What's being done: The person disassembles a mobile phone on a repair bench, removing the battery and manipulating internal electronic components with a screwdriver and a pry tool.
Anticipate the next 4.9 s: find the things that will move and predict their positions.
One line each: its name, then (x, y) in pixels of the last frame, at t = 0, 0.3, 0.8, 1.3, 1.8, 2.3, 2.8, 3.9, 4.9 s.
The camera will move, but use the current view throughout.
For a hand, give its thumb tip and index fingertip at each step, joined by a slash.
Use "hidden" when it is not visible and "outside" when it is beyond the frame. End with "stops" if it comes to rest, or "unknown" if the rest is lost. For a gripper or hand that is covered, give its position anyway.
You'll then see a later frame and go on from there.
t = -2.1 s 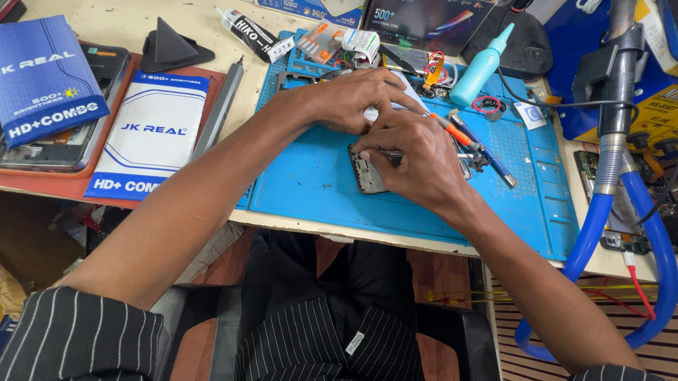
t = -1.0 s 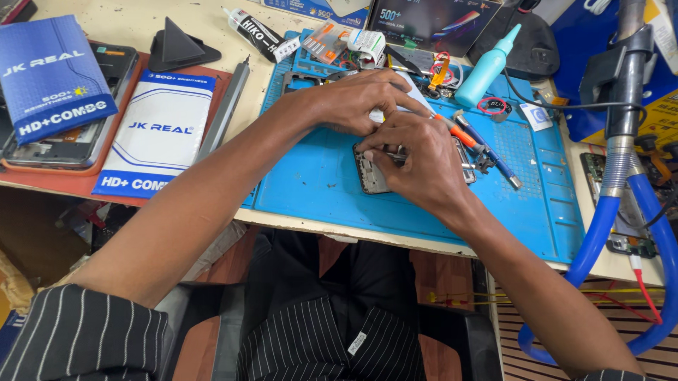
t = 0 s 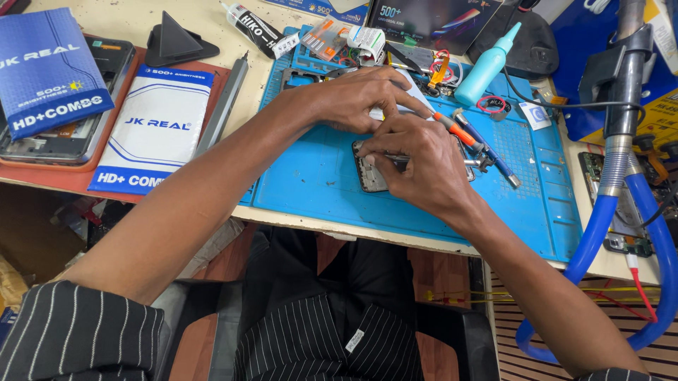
left hand: (368, 129)/(380, 141) (379, 136)/(387, 142) (369, 132)/(385, 139) (372, 131)/(386, 140) (384, 136)/(390, 140) (373, 141)/(385, 137) (379, 144)/(385, 137) (388, 139)/(393, 142) (376, 132)/(387, 139)

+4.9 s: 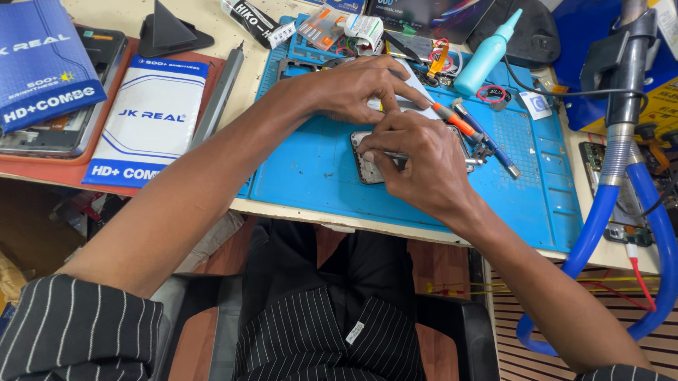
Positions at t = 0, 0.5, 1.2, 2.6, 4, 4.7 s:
left hand: (374, 123)/(385, 131) (388, 131)/(394, 132) (390, 135)/(398, 133) (366, 122)/(379, 129) (390, 134)/(396, 131) (391, 132)/(400, 127)
right hand: (373, 157)/(364, 148) (376, 163)/(366, 156) (380, 169)/(366, 161) (372, 146)/(362, 140) (376, 167)/(365, 158) (379, 159)/(371, 148)

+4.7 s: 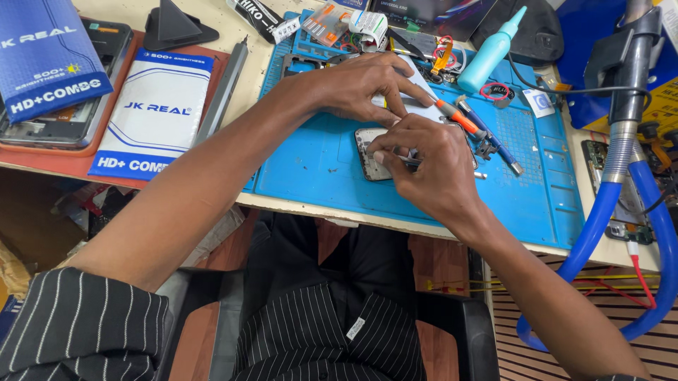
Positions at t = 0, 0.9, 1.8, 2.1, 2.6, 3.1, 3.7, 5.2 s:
thin metal pry tool: (429, 164) (430, 134) (422, 154) (433, 171) (436, 152) (436, 122) (448, 126) (412, 150)
left hand: (395, 131)/(404, 126) (389, 115)/(407, 104) (379, 125)/(395, 117) (382, 133)/(399, 120) (383, 131)/(398, 123) (389, 106)/(397, 102) (392, 124)/(383, 105) (379, 130)/(384, 119)
right hand: (383, 158)/(375, 147) (398, 139)/(391, 126) (379, 150)/(368, 139) (383, 170)/(372, 162) (385, 157)/(375, 147) (398, 120)/(398, 105) (417, 116)/(417, 105) (370, 139)/(366, 130)

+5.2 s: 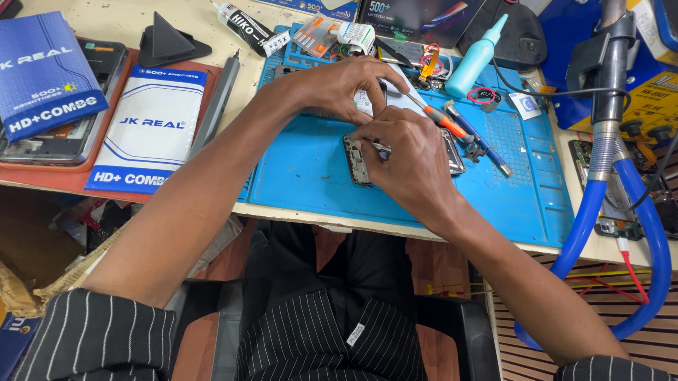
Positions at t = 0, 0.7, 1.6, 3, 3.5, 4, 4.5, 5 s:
thin metal pry tool: (403, 155) (401, 154) (419, 169) (405, 153) (415, 156) (421, 132) (400, 110) (399, 107)
right hand: (361, 145)/(357, 136) (361, 146)/(354, 137) (369, 172)/(358, 164) (359, 145)/(353, 137) (368, 153)/(356, 146) (384, 171)/(361, 174) (376, 173)/(358, 178) (384, 172)/(360, 176)

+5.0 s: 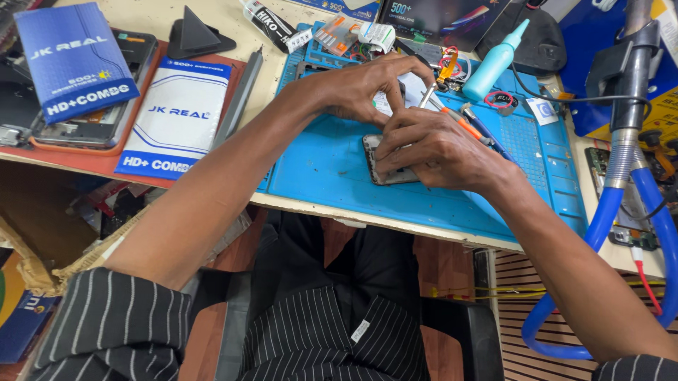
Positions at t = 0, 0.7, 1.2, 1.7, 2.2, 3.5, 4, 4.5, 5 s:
silver and black phone frame: (420, 157) (420, 158) (434, 179) (416, 172) (419, 174) stops
thin metal pry tool: (422, 106) (518, 56) (502, 79) (437, 127) (460, 132) (440, 145) (438, 153) (436, 145) (438, 145)
left hand: (389, 137)/(399, 123) (414, 162)/(420, 121) (380, 177)/(457, 140) (353, 138)/(406, 108) (353, 132)/(408, 107) (358, 146)/(416, 112) (362, 146)/(405, 115) (361, 134)/(406, 115) (379, 123)/(392, 119)
right hand: (402, 171)/(379, 173) (489, 71)/(488, 56) (475, 87)/(474, 75) (400, 135)/(394, 121) (430, 137)/(423, 124) (396, 130)/(389, 122) (389, 134)/(384, 130) (397, 131)/(385, 120) (395, 134)/(383, 122)

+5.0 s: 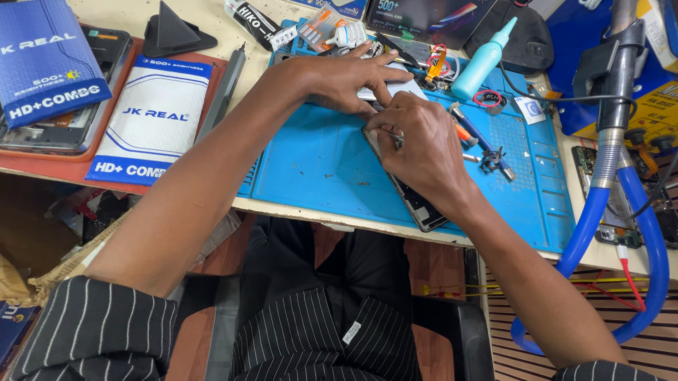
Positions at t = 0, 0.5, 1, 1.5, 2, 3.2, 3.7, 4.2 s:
thin metal pry tool: (426, 145) (429, 130) (427, 130) (423, 138) (421, 142) (425, 143) (431, 145) (435, 143)
right hand: (383, 134)/(370, 122) (389, 140)/(374, 133) (383, 130)/(374, 116) (376, 129)/(370, 117) (376, 129)/(369, 119) (386, 132)/(375, 123) (387, 145)/(375, 139) (392, 141)/(381, 130)

